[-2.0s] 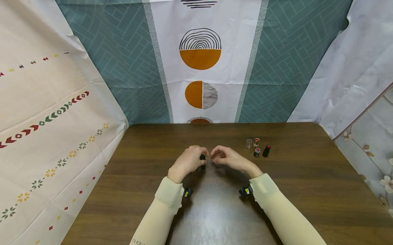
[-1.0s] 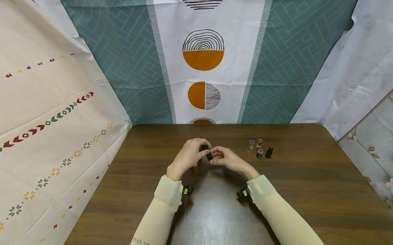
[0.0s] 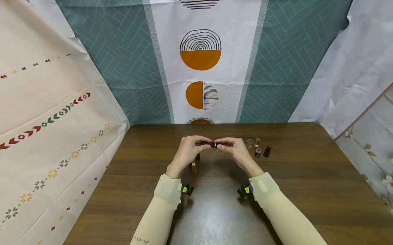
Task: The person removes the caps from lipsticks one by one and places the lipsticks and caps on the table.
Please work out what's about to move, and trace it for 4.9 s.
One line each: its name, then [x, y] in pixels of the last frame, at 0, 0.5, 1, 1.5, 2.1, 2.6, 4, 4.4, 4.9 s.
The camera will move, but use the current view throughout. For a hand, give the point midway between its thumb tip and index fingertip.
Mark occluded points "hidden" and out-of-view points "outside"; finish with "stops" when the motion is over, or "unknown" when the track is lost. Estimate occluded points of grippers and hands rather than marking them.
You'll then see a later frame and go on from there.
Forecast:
round black lipstick cap: [209, 144] [211, 144] [211, 144] [212, 142] [213, 144] [213, 144] [215, 143] [201, 138] [209, 142]
round black lipstick with copper tube: [219, 145] [221, 144] [221, 144] [221, 143] [222, 145] [222, 144] [223, 143] [231, 134] [230, 133]
left hand: [209, 145] [212, 143] [211, 143] [212, 142] [212, 144] [213, 143] [213, 143] [200, 137] [208, 141]
right hand: [214, 144] [217, 142] [217, 142] [217, 141] [218, 143] [218, 142] [219, 141] [233, 134] [233, 133]

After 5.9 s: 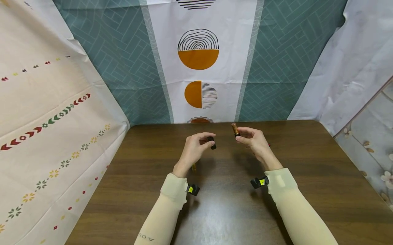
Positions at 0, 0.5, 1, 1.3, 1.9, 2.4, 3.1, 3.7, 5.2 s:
round black lipstick cap: [212, 143] [222, 146] [236, 147] [245, 150] [258, 155] [265, 157] stops
round black lipstick with copper tube: [236, 131] [244, 131] [255, 137] [266, 140] [279, 147] [279, 154] [278, 156] stops
left hand: [214, 139] [224, 144] [235, 145] [246, 148] [260, 154] [267, 156] [269, 157] [270, 157] [248, 143]
right hand: [235, 133] [241, 134] [253, 140] [263, 143] [277, 152] [276, 158] [275, 159] [274, 160] [260, 138]

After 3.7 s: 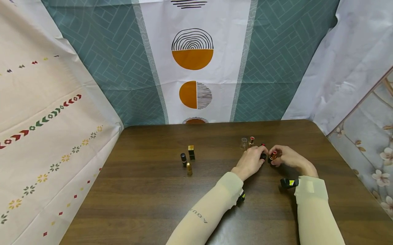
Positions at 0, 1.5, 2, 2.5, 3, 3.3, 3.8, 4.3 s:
left hand: [265, 157] [243, 143] [237, 142] [226, 139] [212, 140] [207, 139] [201, 138] [195, 141]
right hand: [269, 160] [255, 138] [249, 137] [238, 138] [232, 142] [228, 143] [223, 146] [218, 147]

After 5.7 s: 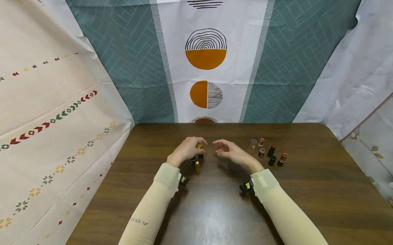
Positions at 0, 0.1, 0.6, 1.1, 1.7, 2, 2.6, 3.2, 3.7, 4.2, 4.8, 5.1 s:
square black and gold lipstick cap: [200, 148] [200, 148] [201, 147] [205, 143] [207, 143] [209, 143] [210, 144] [212, 143] [212, 142] [203, 136] [210, 139] [212, 140]
square black lipstick with gold tube: [201, 156] [201, 156] [203, 155] [209, 152] [212, 150] [215, 148] [216, 148] [219, 146] [219, 145] [228, 145] stops
left hand: [204, 148] [204, 148] [203, 147] [208, 144] [209, 143] [210, 143] [211, 145] [211, 144] [211, 143] [203, 136] [210, 137] [211, 138]
right hand: [213, 149] [212, 149] [208, 150] [207, 150] [210, 146] [211, 146] [214, 146] [215, 146] [216, 144] [226, 145] stops

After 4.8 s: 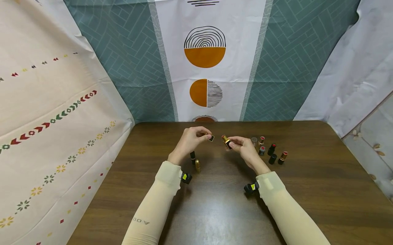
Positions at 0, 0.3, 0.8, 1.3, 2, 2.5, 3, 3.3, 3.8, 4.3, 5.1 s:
square black and gold lipstick cap: [210, 137] [211, 138] [214, 139] [216, 138] [219, 134] [221, 134] [225, 139] [227, 142] [228, 144] [229, 147] [230, 148]
square black lipstick with gold tube: [227, 142] [227, 141] [228, 140] [230, 139] [233, 134] [236, 132] [236, 137] [237, 141] [236, 144] stops
left hand: [210, 135] [211, 137] [214, 139] [218, 139] [221, 135] [224, 135] [228, 141] [230, 143] [230, 145] stops
right hand: [227, 141] [227, 141] [228, 139] [230, 138] [233, 133] [236, 131] [236, 138] [236, 142] [235, 145] stops

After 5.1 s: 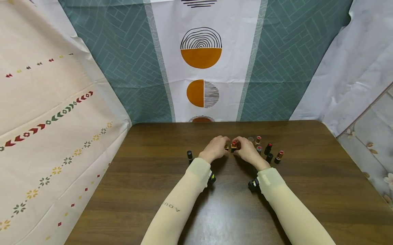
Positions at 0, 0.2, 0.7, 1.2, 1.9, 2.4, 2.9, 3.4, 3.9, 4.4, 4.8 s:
left hand: [229, 147] [229, 143] [226, 139] [220, 139] [214, 138] [207, 141] [201, 154] [200, 162] [198, 166] [196, 163] [198, 160]
right hand: [232, 146] [231, 143] [231, 136] [229, 135] [224, 136] [219, 140] [214, 148] [213, 153] [212, 155] [211, 156] [207, 159]

